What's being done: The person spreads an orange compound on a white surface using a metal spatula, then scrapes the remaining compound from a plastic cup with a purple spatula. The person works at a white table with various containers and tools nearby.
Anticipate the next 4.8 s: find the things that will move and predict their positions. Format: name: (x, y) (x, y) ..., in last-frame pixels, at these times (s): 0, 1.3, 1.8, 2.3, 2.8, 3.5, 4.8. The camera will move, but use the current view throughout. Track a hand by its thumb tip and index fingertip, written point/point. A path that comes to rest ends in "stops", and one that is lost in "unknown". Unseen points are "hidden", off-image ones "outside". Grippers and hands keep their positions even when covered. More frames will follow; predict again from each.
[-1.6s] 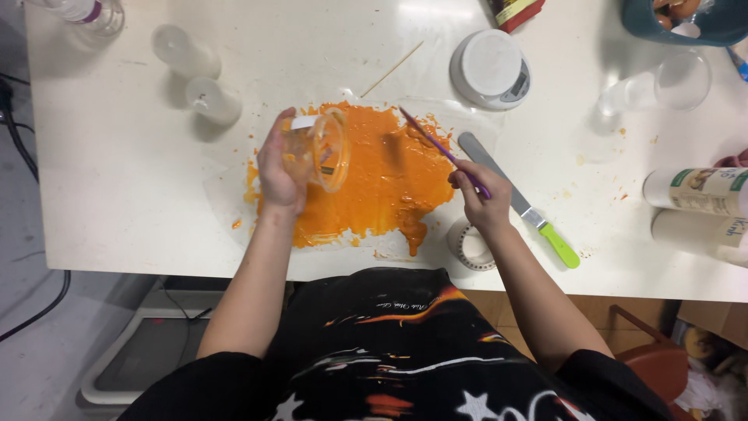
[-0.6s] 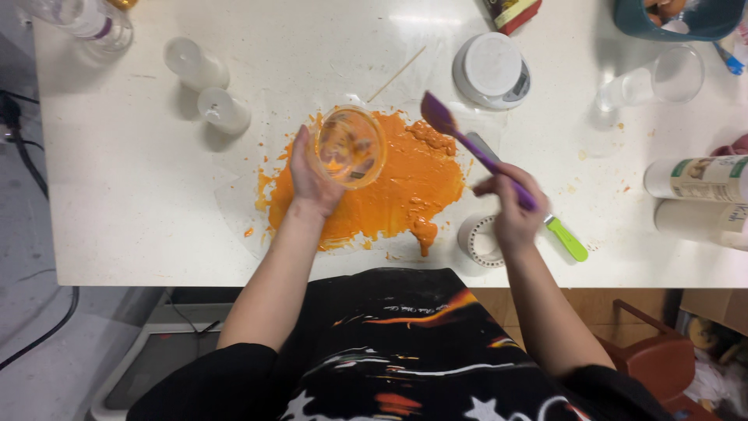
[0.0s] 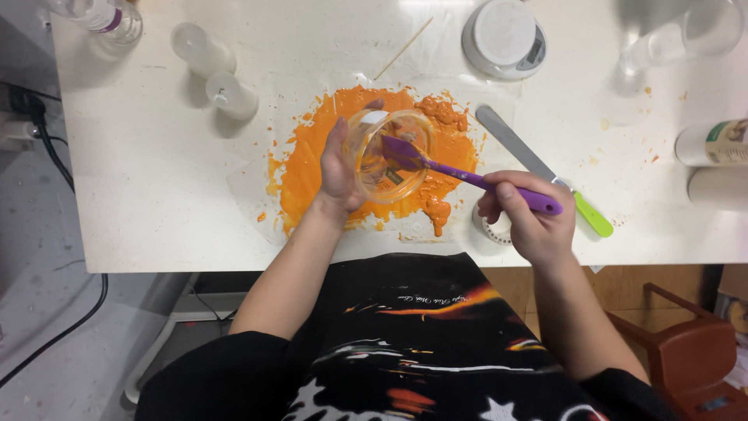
clear plastic cup with orange residue: (387, 154) (402, 172) (382, 160) (393, 156) (400, 124) (412, 34) (369, 57)
purple silicone spatula: (467, 177) (444, 197) (456, 188) (435, 187) (493, 167) (517, 126) (470, 147)
left hand: (340, 116)/(382, 102) (350, 139)/(392, 124) (326, 131)/(368, 110) (335, 136)/(373, 116) (349, 108)/(395, 100) (369, 0)/outside (343, 35)/(347, 8)
right hand: (504, 187)/(490, 181) (485, 201)/(466, 199) (498, 198)/(481, 195) (477, 204)/(459, 197) (527, 195)/(515, 183) (527, 168)/(531, 151) (491, 173)/(484, 161)

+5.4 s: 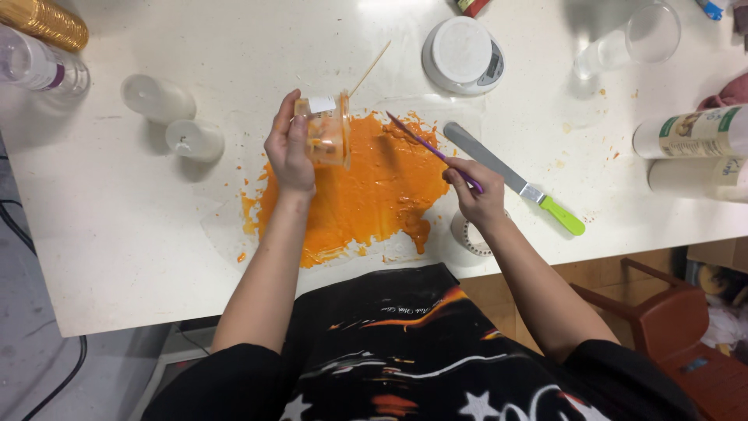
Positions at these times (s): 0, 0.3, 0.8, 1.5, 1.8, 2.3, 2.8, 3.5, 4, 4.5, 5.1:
clear plastic cup with orange residue: (324, 130) (329, 129) (379, 147) (534, 166) (520, 126) stops
purple silicone spatula: (434, 151) (444, 153) (436, 189) (580, 205) (611, 166) (563, 145) stops
handwritten paper note: (578, 243) (578, 243) (578, 243) (578, 243) (578, 243) (578, 243) (578, 243) (578, 232) (605, 231) outside outside
left hand: (299, 113)/(296, 86) (294, 104)/(300, 83) (335, 110)/(383, 108) (505, 112)/(506, 117) (506, 108)/(505, 103) (540, 281)/(546, 271) (548, 297)/(546, 292) (573, 269)/(571, 265) (594, 257)/(588, 255) unknown
right hand: (448, 165)/(445, 156) (455, 157)/(451, 147) (484, 173)/(458, 169) (591, 188)/(560, 165) (602, 138)/(570, 122) (556, 272)/(546, 259) (640, 328)/(635, 329) (564, 234)/(581, 248) (602, 229)/(602, 233) outside outside

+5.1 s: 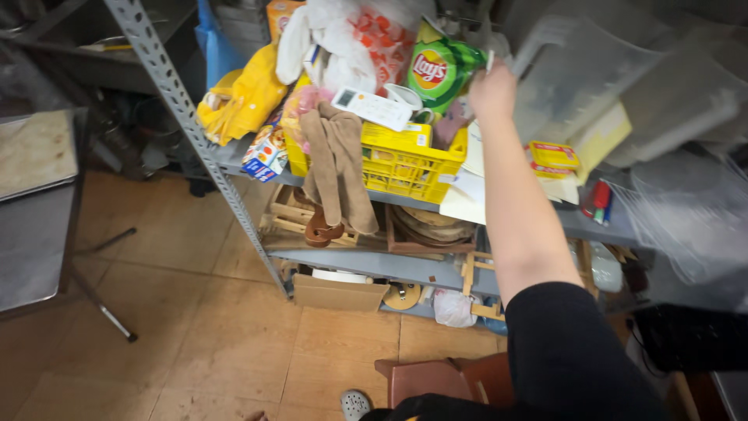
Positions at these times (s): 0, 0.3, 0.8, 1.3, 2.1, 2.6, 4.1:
left hand: (279, 374)/(275, 374) (259, 409)/(256, 410) outside outside unknown
right hand: (473, 38)/(490, 22) (466, 63)/(485, 64) (308, 400)/(310, 402) outside outside outside outside

